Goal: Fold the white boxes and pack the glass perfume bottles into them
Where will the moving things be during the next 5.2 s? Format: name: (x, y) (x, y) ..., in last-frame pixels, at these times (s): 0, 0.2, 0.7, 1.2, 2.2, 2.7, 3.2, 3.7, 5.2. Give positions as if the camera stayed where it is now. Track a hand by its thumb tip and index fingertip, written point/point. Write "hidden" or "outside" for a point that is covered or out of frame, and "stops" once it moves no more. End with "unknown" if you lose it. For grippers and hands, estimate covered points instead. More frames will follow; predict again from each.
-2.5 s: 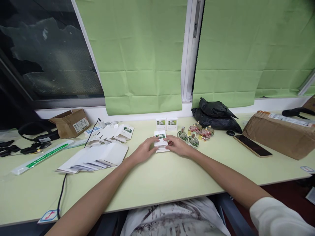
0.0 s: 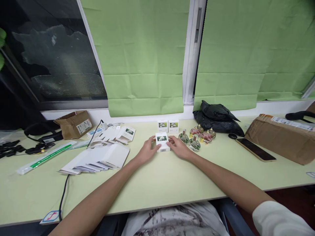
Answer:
white perfume box with green flower picture: (162, 142) (163, 138) (163, 139) (167, 136) stops
white perfume box with green flower picture: (128, 134) (128, 134) (128, 134) (128, 134) (143, 136) (146, 142) (155, 149) (157, 148) (156, 146)
left hand: (160, 145)/(156, 136) (161, 147)/(153, 129) (161, 146)/(155, 132) (156, 144)/(153, 134) (144, 142)/(141, 141) (154, 148)/(151, 141) (154, 154)/(159, 149) (151, 159)/(158, 146) (156, 155)/(158, 146)
right hand: (167, 142)/(167, 138) (169, 140)/(169, 131) (168, 144)/(166, 136) (171, 140)/(172, 132) (167, 146)/(163, 142) (166, 150)/(162, 146) (167, 151)/(161, 142) (167, 152)/(161, 143) (163, 155)/(162, 155)

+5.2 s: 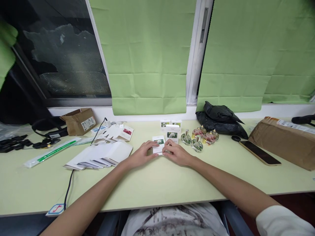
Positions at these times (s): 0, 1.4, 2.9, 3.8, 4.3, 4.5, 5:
white perfume box with green flower picture: (158, 145) (159, 145) (161, 149) (160, 146) (159, 145) (158, 144) (154, 135)
left hand: (158, 154)/(160, 146) (155, 153)/(158, 144) (159, 156)/(155, 134) (157, 149)/(148, 135) (156, 149)/(151, 143) (155, 147)/(151, 142) (152, 140)/(147, 137)
right hand: (165, 154)/(164, 154) (164, 154)/(160, 150) (166, 148)/(163, 136) (165, 150)/(167, 139) (165, 149)/(165, 142) (167, 148)/(164, 138) (167, 149)/(164, 145)

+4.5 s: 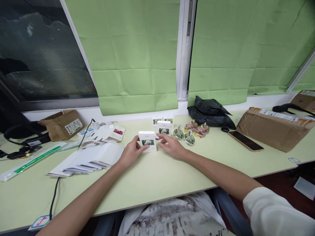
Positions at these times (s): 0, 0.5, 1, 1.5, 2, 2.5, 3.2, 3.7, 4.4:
white perfume box with green flower picture: (148, 142) (145, 133) (146, 128) (149, 129) (146, 127) stops
plain white cardboard box insert: (114, 154) (114, 154) (114, 154) (114, 154) (121, 154) (147, 158) (148, 147) (147, 144) (150, 140)
left hand: (148, 145)/(144, 140) (144, 138)/(139, 136) (144, 135)/(142, 130) (146, 137)/(145, 130) (133, 159)/(128, 153) (152, 157)/(147, 145) (148, 141)/(144, 131) (141, 134)/(141, 128) (151, 142)/(147, 136)
right hand: (159, 145)/(156, 135) (160, 146)/(156, 142) (160, 149)/(158, 151) (160, 150)/(158, 152) (160, 150)/(158, 152) (159, 149)/(158, 150) (158, 150)/(158, 149) (157, 160)/(157, 148) (162, 139)/(161, 127)

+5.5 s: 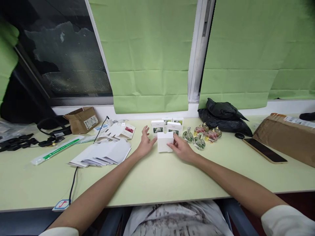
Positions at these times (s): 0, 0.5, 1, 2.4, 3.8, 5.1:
white perfume box with green flower picture: (158, 128) (162, 129) (161, 130) (157, 140) (165, 138) (168, 141)
plain white cardboard box insert: (165, 142) (164, 145) (164, 145) (165, 144) (177, 132) (168, 144)
left hand: (157, 137)/(148, 126) (157, 140)/(152, 127) (156, 140)/(150, 126) (153, 143)/(159, 136) (158, 144)/(157, 134) (157, 145)/(160, 137)
right hand: (169, 144)/(171, 143) (168, 147)/(169, 145) (168, 148)/(169, 145) (171, 146)/(168, 144) (177, 135)/(177, 131) (174, 141)/(167, 140)

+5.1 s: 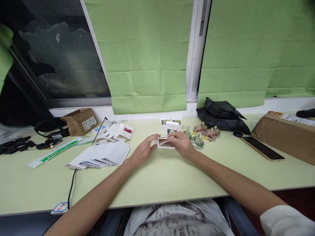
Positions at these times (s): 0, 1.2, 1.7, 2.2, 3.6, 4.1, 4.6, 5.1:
left hand: (156, 146)/(159, 137) (155, 147)/(162, 142) (156, 148)/(160, 145) (157, 148)/(161, 143) (153, 147)/(162, 145) (157, 149)/(163, 145) (152, 149)/(164, 143) (151, 146)/(161, 144)
right hand: (173, 141)/(166, 140) (169, 145)/(165, 145) (168, 146)/(165, 147) (169, 143)/(165, 143) (172, 143)/(168, 139) (173, 142)/(167, 139) (171, 144)/(165, 141) (169, 151)/(165, 146)

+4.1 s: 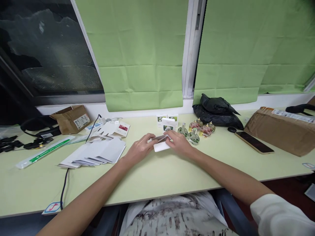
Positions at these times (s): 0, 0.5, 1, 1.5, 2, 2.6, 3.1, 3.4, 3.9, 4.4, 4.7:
left hand: (153, 145)/(159, 141) (148, 146)/(160, 140) (147, 143)/(157, 140) (152, 140)/(153, 133) (154, 141)/(149, 130) (156, 143)/(149, 130) (157, 146)/(150, 129) (157, 147)/(151, 130) (158, 147)/(152, 132) (157, 148)/(152, 135) (157, 148)/(152, 135)
right hand: (168, 138)/(163, 135) (167, 140)/(160, 138) (165, 147)/(161, 142) (165, 139)/(161, 134) (164, 140)/(161, 135) (164, 141)/(161, 130) stops

